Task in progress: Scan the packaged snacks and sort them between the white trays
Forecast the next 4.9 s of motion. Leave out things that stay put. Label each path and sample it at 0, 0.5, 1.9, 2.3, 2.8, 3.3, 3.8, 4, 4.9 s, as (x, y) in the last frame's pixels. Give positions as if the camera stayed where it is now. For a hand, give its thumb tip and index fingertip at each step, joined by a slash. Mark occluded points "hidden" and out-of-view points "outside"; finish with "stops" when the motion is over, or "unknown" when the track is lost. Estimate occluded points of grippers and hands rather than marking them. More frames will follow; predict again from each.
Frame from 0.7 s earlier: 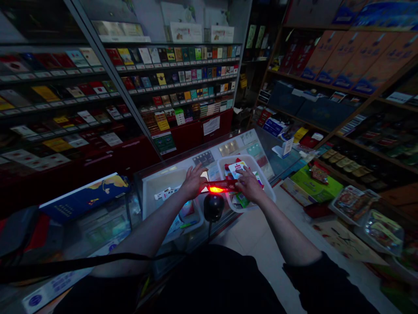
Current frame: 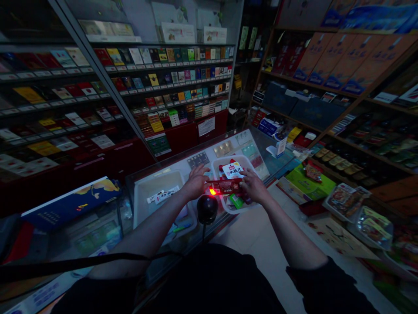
dark red snack packet: (224, 186) (243, 190) (251, 192) stops
pale blue-white printed packet: (162, 225) (162, 225) (162, 225) (164, 218) (161, 221) (145, 217) (153, 202) (166, 197) (202, 190)
left hand: (209, 184)/(211, 185) (232, 189)/(231, 189) (159, 223)/(162, 208) (165, 233)/(162, 212) (158, 218)/(157, 215) (138, 213)/(139, 218) (144, 202)/(144, 206) (156, 196)/(155, 201) (188, 186)/(189, 189)
right hand: (241, 183)/(239, 185) (258, 182)/(256, 184) (189, 193)/(188, 186) (169, 210)/(169, 201) (170, 221)/(168, 212) (167, 216)/(165, 211) (177, 196)/(176, 198) (188, 190)/(187, 193) (216, 186)/(213, 187)

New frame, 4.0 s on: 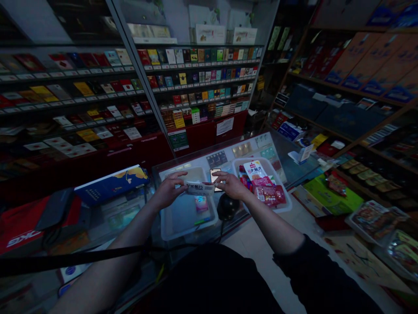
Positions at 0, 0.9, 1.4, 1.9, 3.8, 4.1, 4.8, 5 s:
pale blue-white printed packet: (199, 188) (228, 186) (229, 185) (239, 176) hidden hidden hidden hidden
left hand: (188, 186)/(186, 191) (213, 181)/(213, 184) (213, 180)/(214, 183) (225, 170)/(225, 173) unknown
right hand: (216, 185)/(214, 188) (239, 185)/(236, 186) (240, 185)/(238, 186) (253, 181)/(251, 184) (191, 193)/(191, 186) (192, 191)/(195, 184) (193, 191)/(193, 188) (193, 191)/(192, 189)

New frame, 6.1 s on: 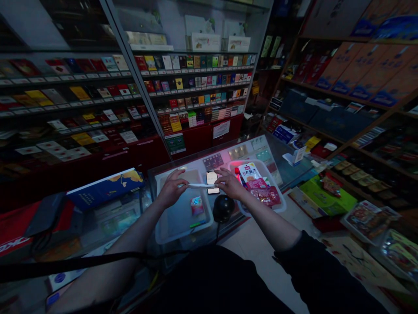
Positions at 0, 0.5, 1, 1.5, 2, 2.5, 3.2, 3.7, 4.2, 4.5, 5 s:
long white snack packet: (201, 186) (217, 187) (219, 189) (221, 188) (239, 179) (261, 170) hidden hidden hidden hidden hidden
left hand: (187, 185)/(188, 186) (204, 186)/(205, 187) (206, 187)/(207, 188) (209, 185)/(209, 186) (227, 178)/(226, 180) (247, 175)/(247, 170) (223, 183)/(222, 179) (181, 193)/(182, 188) (168, 193)/(170, 193) (170, 190)/(172, 191) (171, 189)/(174, 191)
right hand: (216, 185)/(214, 186) (231, 186)/(229, 187) (233, 190)/(231, 191) (235, 190)/(233, 191) (254, 181)/(250, 181) (275, 179)/(273, 180) (268, 172)/(265, 173) (221, 172)/(218, 171) (181, 192)/(181, 189) (178, 193)/(176, 190) (179, 192)/(178, 192)

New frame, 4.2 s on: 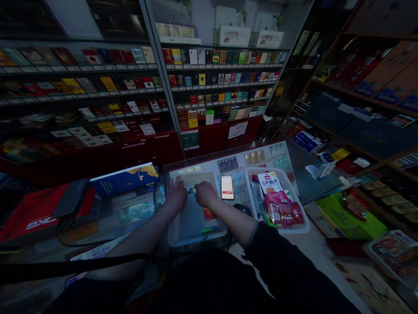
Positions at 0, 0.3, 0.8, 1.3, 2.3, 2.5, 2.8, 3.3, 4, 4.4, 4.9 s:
small yellow, black and white sachet: (191, 190) (191, 189) (190, 192) (190, 194) (215, 191) (228, 191) (238, 194) (243, 197) (240, 197) (241, 200) (249, 193)
left hand: (183, 193)/(185, 193) (185, 190)/(187, 191) (186, 190)/(188, 191) (184, 191)/(186, 193) (210, 193)/(209, 196) (225, 194)/(225, 196) (237, 195)/(236, 197) (243, 197)/(243, 199) (241, 199)/(242, 199) (241, 199)/(241, 200) (252, 190)/(250, 191)
right hand: (196, 195)/(196, 191) (193, 194)/(190, 191) (193, 193)/(192, 193) (196, 190)/(195, 191) (228, 189)/(226, 191) (244, 191)/(241, 193) (255, 196)/(253, 197) (262, 201)/(260, 201) (262, 203)/(260, 202) (261, 205)/(259, 204) (269, 202)/(268, 200)

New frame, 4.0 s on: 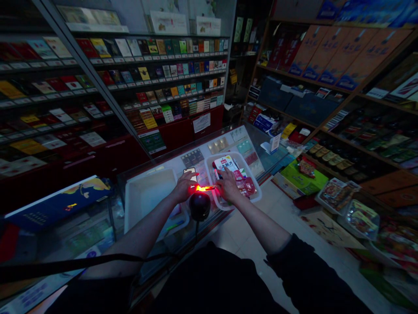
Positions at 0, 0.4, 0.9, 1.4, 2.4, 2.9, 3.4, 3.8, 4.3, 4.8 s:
small yellow, black and white sachet: (205, 188) (206, 189) (211, 182) (231, 176) hidden hidden hidden hidden hidden hidden
green gum pack: (171, 230) hidden hidden hidden hidden (176, 226) (163, 214) (157, 206) (156, 198) (159, 193)
left hand: (198, 188)/(199, 189) (198, 189)/(199, 190) (203, 178)/(204, 179) (209, 173)/(212, 171) (169, 229)/(166, 233) (170, 230)/(169, 232) (153, 222)/(157, 218) (142, 211)/(147, 209) (140, 203)/(141, 199) (141, 198)/(144, 196)
right hand: (217, 187)/(215, 187) (216, 189)/(215, 189) (221, 184)/(220, 183) (234, 179)/(233, 180) (200, 184)/(198, 183) (186, 190)/(184, 189) (173, 209)/(165, 206) (165, 204)/(161, 204) (163, 198)/(161, 192) (166, 196)/(164, 190)

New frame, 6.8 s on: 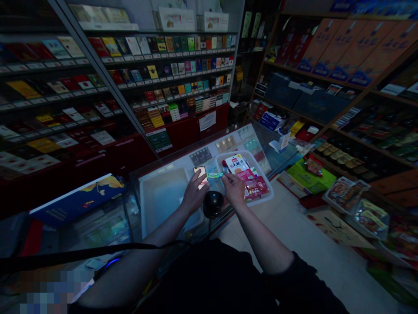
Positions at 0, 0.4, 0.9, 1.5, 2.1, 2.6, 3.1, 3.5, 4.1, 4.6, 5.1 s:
green gum pack: (215, 175) (215, 179) (216, 183) (216, 185) (217, 186) (231, 175) (244, 176) (243, 176) stops
small pink and blue candy box: (185, 204) (185, 204) (185, 204) (185, 204) (185, 204) (185, 204) (185, 204) (185, 204) (186, 204) (174, 200) (175, 192)
left hand: (209, 183)/(208, 175) (214, 191)/(208, 178) (214, 195)/(209, 182) (214, 197)/(209, 184) (216, 197)/(210, 185) (230, 189)/(224, 173) (242, 182)/(236, 168) (206, 175)/(202, 167) (184, 218)/(186, 199) (173, 213)/(173, 195) (175, 204)/(169, 187)
right hand: (223, 176)/(222, 174) (224, 181)/(222, 177) (226, 184)/(224, 181) (225, 187)/(224, 183) (225, 188)/(224, 184) (239, 181)/(237, 177) (251, 179)/(252, 175) (243, 178)/(245, 170) (196, 192)/(197, 181) (181, 208)/(181, 201) (183, 198)/(185, 192)

